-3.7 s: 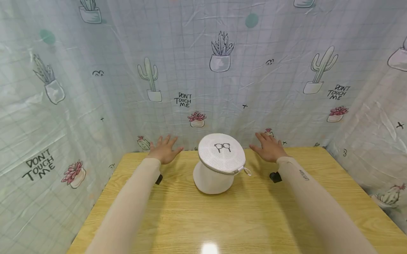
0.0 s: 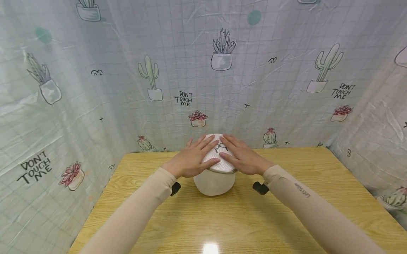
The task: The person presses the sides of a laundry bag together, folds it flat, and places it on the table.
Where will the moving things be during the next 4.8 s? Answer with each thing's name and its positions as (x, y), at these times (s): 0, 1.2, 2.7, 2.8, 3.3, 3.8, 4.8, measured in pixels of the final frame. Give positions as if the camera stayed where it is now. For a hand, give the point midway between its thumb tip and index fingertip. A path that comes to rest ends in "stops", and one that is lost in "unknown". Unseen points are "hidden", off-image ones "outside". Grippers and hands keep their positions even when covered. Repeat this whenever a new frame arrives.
white mesh laundry bag: (218, 164) (215, 166) (215, 171) (215, 171) (215, 173) stops
right hand: (220, 146) (217, 150) (219, 160) (219, 160) (219, 164) (218, 166) (218, 168)

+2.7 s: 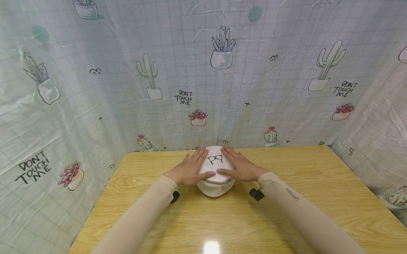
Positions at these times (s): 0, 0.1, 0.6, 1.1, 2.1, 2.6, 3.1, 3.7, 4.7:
left hand: (209, 162) (209, 162) (208, 164) (209, 168) (208, 170) (208, 173) stops
right hand: (219, 159) (219, 160) (219, 163) (219, 166) (218, 168) (218, 170) (218, 172) stops

